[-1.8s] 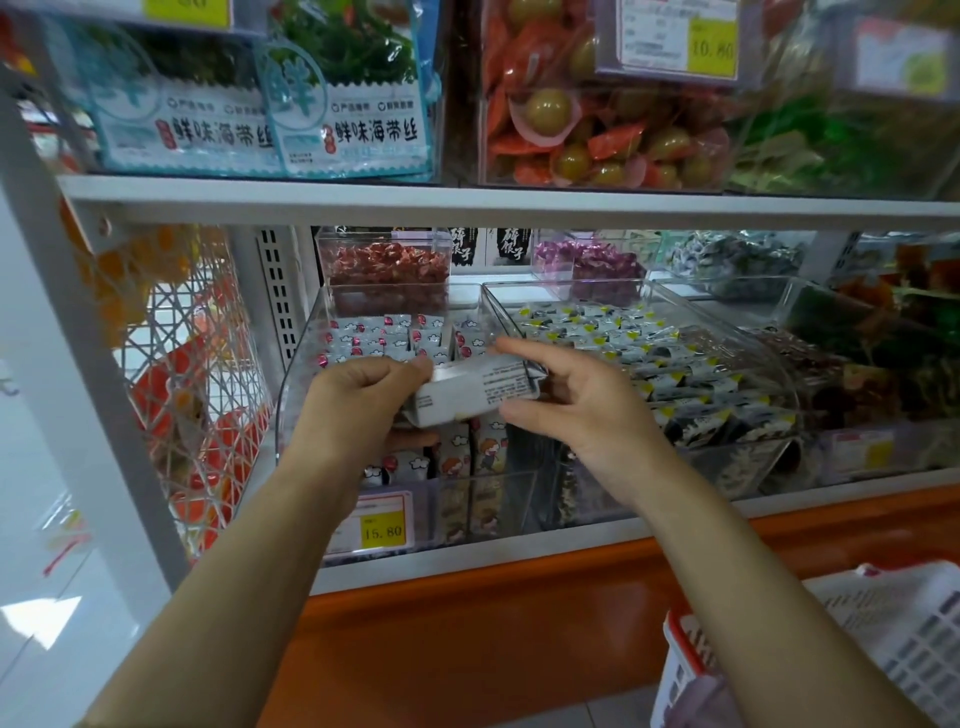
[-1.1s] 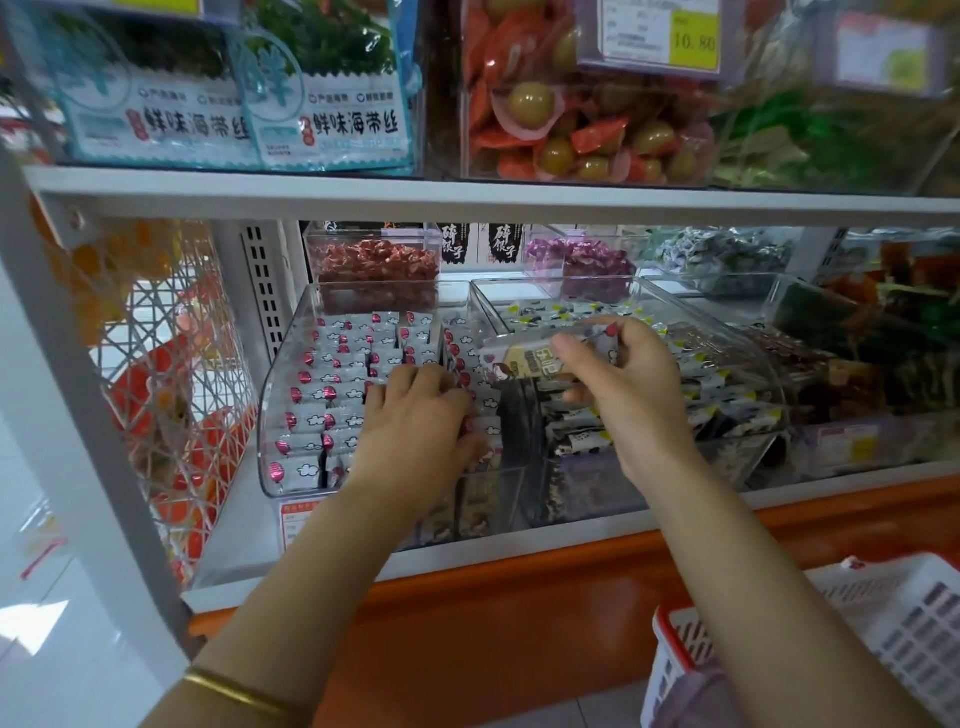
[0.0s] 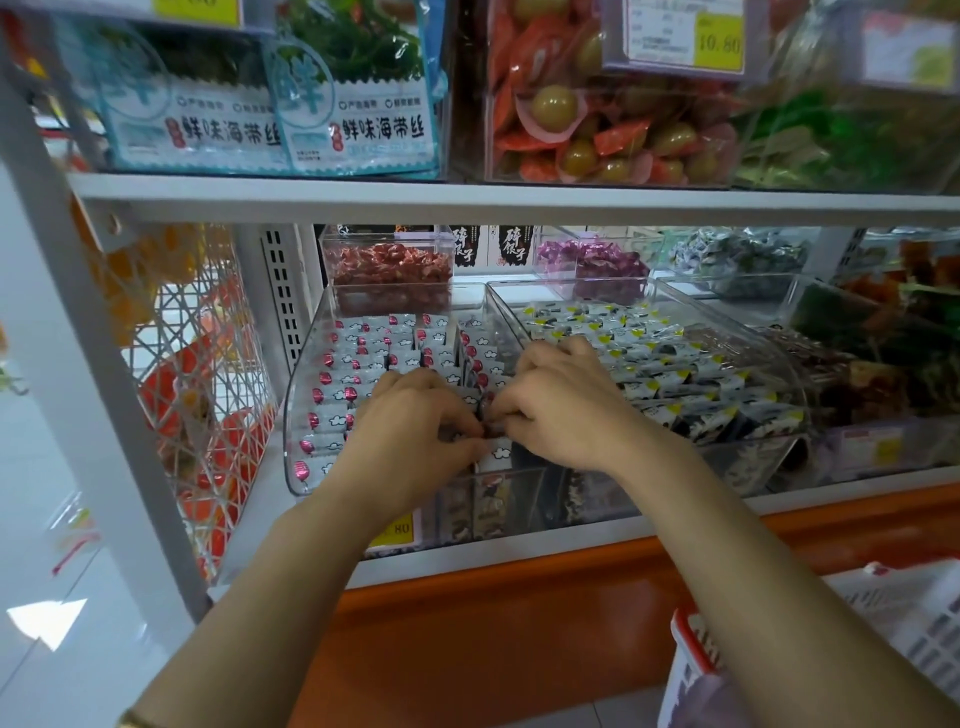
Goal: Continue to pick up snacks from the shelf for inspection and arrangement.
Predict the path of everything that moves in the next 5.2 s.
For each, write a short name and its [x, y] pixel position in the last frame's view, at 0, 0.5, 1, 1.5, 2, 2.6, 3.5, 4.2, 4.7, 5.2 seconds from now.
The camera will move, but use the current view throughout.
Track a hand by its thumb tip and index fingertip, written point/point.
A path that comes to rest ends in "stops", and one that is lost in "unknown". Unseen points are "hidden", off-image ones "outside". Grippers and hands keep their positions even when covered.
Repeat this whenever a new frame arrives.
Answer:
cartoon-printed snack bar packet: hidden [495, 394] [535, 338] [476, 358] [486, 346] [490, 349] [488, 347] [501, 357] [491, 363] [490, 375]
left hand: [493, 436]/[486, 431] [467, 416]/[466, 411] [441, 364]/[450, 352] [409, 345]/[422, 367] [421, 359]/[428, 345] [433, 383]/[446, 362] [417, 365]/[417, 362] [432, 361]/[426, 367] [432, 370]/[427, 351] [449, 379]/[456, 317]
right hand: [493, 412]/[478, 414] [487, 388]/[488, 376] [583, 287]/[583, 295] [536, 358]/[537, 344] [558, 356]/[554, 336] [564, 347]/[561, 332] [570, 340]/[549, 337] [571, 345]/[567, 347] [546, 356]/[540, 329] [524, 366]/[526, 345]

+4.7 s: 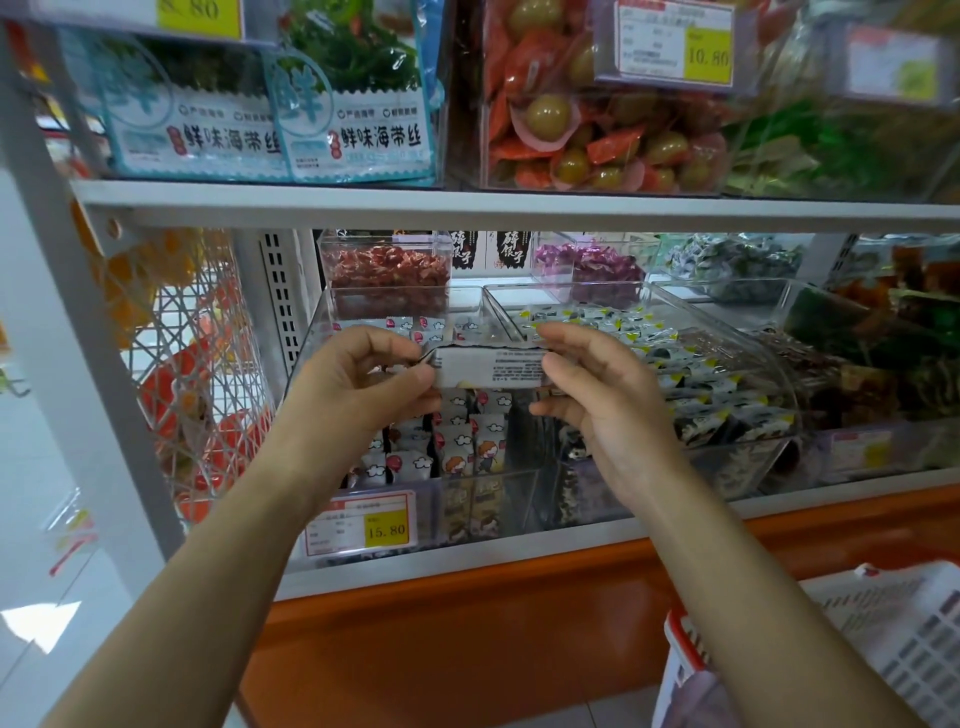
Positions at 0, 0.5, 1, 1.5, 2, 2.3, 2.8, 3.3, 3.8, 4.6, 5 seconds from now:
cartoon-printed snack bar packet: [486, 366] [485, 378] [490, 401] [544, 338] [553, 346] [514, 369] [491, 391] hidden hidden hidden hidden
cartoon-printed snack bar packet: hidden hidden hidden hidden hidden hidden hidden hidden [471, 378] [476, 351] [473, 347]
left hand: [428, 373]/[423, 354] [445, 382]/[452, 321] [457, 372]/[462, 386] [458, 347]/[471, 342] [487, 423]/[497, 392] [499, 448]/[496, 416] [485, 440]/[477, 413] [443, 410]/[454, 389] [425, 385]/[439, 363] [412, 350]/[421, 368] [404, 347]/[401, 359]
right hand: [540, 359]/[534, 333] [518, 369]/[520, 349] [508, 363]/[509, 371] [574, 330]/[578, 334] [563, 322]/[578, 326] [490, 353]/[515, 322] [466, 399]/[474, 361] [499, 354]/[474, 351] [475, 363]/[479, 355] [543, 347]/[534, 344] [535, 360]/[531, 347]

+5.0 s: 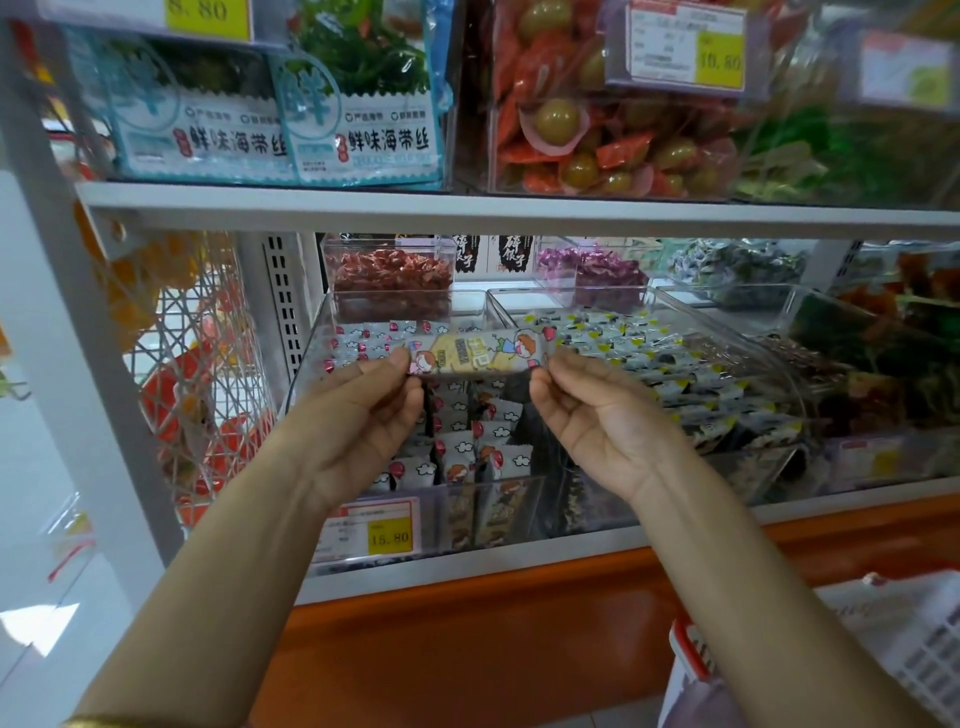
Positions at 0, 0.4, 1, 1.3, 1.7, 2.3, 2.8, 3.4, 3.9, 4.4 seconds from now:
cartoon-printed snack bar packet: [478, 353] [489, 353] [500, 382] [503, 399] [489, 402] [537, 333] [507, 369] hidden hidden hidden
cartoon-printed snack bar packet: hidden hidden hidden hidden hidden hidden hidden hidden [472, 363] [489, 353]
left hand: [409, 351]/[406, 364] [418, 372]/[413, 352] [460, 377]/[463, 343] [467, 387]/[464, 385] [446, 375]/[449, 398] [466, 349]/[448, 327] [489, 416]/[488, 391] [451, 398]/[456, 378] [434, 390]/[441, 372] [425, 356]/[445, 380]
right hand: [541, 366]/[537, 353] [575, 327]/[561, 345] [535, 352]/[532, 354] [534, 353]/[543, 384] [521, 360]/[527, 385] [569, 328]/[567, 315] [486, 375]/[490, 333] [503, 375]/[505, 384] [478, 349]/[478, 351] [546, 329]/[541, 337]

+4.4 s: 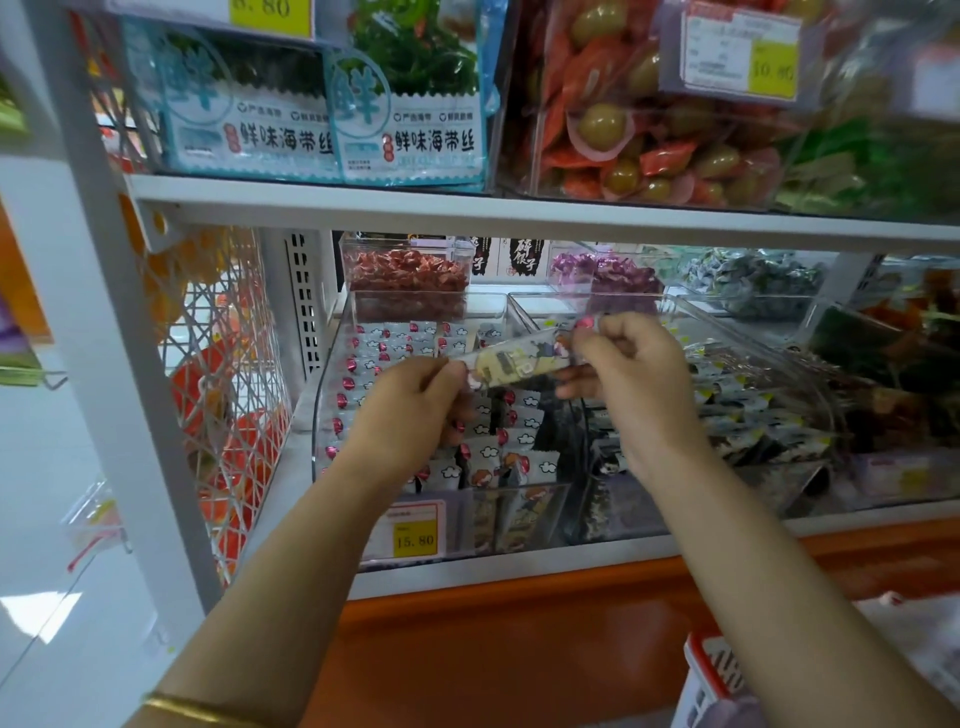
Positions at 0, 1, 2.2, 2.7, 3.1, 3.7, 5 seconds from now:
cartoon-printed snack bar packet: [519, 357] [512, 354] [516, 389] [508, 412] [514, 391] [520, 343] hidden
left hand: [454, 358]/[474, 382] [450, 362]/[446, 363] [479, 382]/[479, 345] [476, 379]/[461, 409] [489, 397]/[485, 379] [505, 409]/[484, 377] [463, 377]/[452, 355]
right hand: [577, 334]/[571, 343] [583, 355]/[578, 354] [554, 365]/[553, 355] [543, 372]/[538, 379] [554, 359]/[543, 349] [520, 339]/[532, 312] [533, 313]/[535, 311]

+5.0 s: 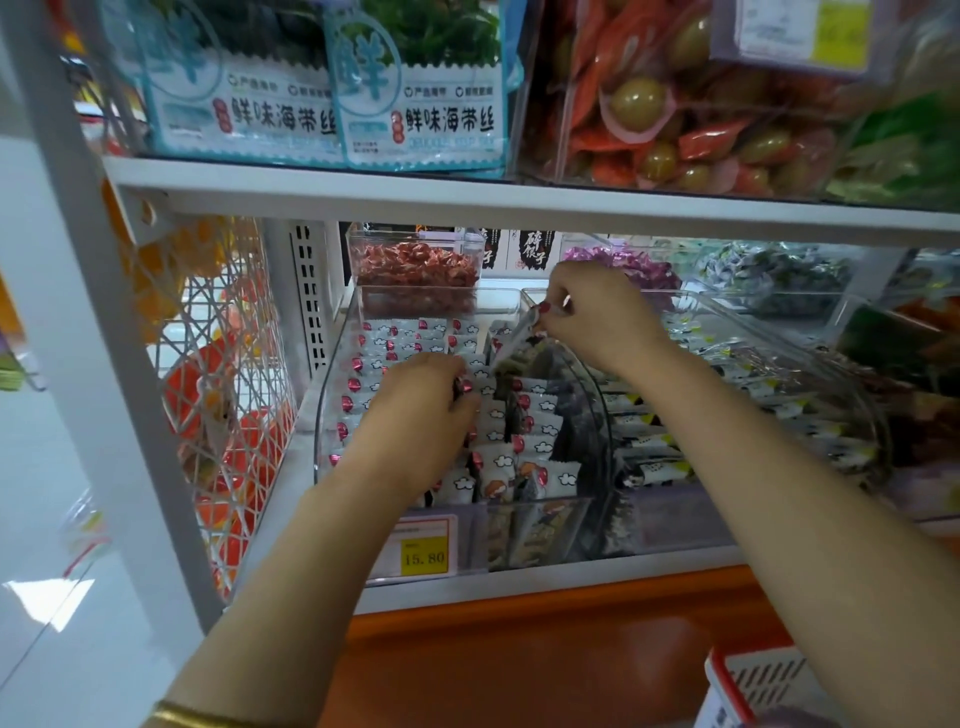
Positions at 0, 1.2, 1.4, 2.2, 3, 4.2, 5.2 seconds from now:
cartoon-printed snack bar packet: [514, 338] [516, 354] [516, 355] [526, 384] [517, 399] [515, 356] hidden
left hand: [476, 380]/[464, 356] [455, 379]/[453, 350] [459, 383]/[453, 344] [491, 383]/[490, 351] [481, 363]/[479, 397] [505, 403]/[494, 374] [486, 393]/[483, 367]
right hand: [550, 311]/[553, 309] [584, 361]/[579, 352] [591, 361]/[587, 350] [567, 357]/[561, 358] [556, 354]/[546, 378] [506, 374]/[508, 354] [509, 322]/[507, 320]

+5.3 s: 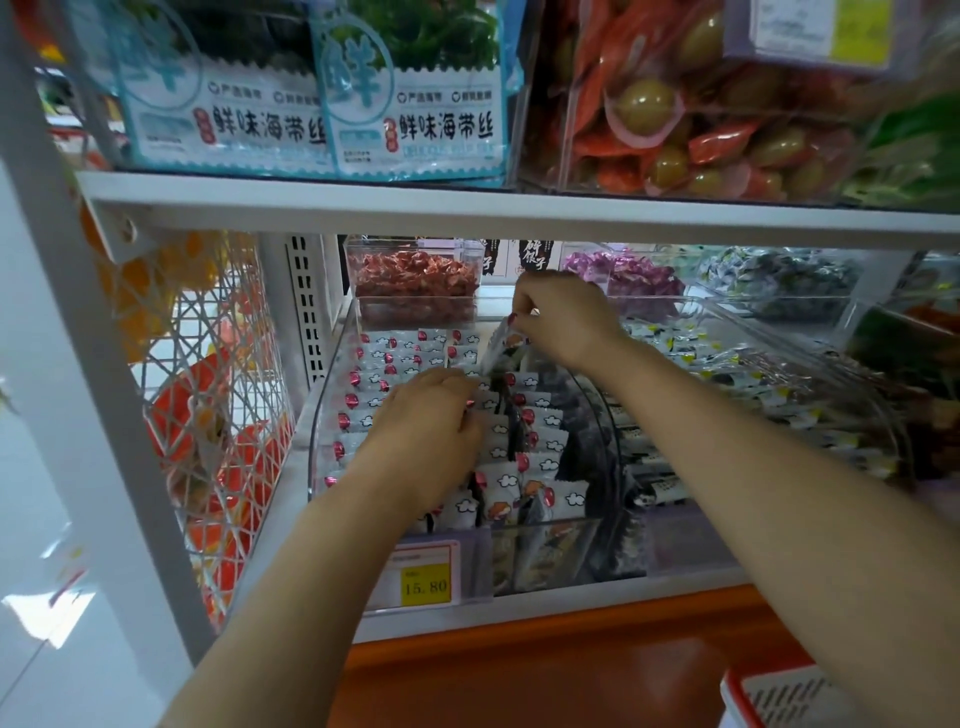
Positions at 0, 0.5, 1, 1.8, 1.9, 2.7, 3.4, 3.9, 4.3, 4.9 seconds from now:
cartoon-printed snack bar packet: [507, 344] [507, 368] [495, 367] [508, 361] [509, 359] [505, 381] [530, 414] [503, 427] [508, 413] [498, 391]
left hand: [479, 398]/[479, 369] [443, 362]/[472, 369] [414, 349]/[415, 367] [436, 371]/[439, 347] [432, 375]/[423, 336] [460, 372]/[452, 379] [499, 397]/[495, 388] [469, 388]/[448, 424] [483, 413]/[490, 364] [462, 386]/[479, 390]
right hand: [517, 311]/[521, 313] [567, 343]/[571, 354] [575, 385]/[569, 360] [590, 362]/[599, 358] [593, 362]/[598, 357] [564, 374]/[575, 377] [563, 371]/[568, 398] [549, 379]/[547, 395] [561, 380]/[551, 400] [574, 392]/[549, 377]

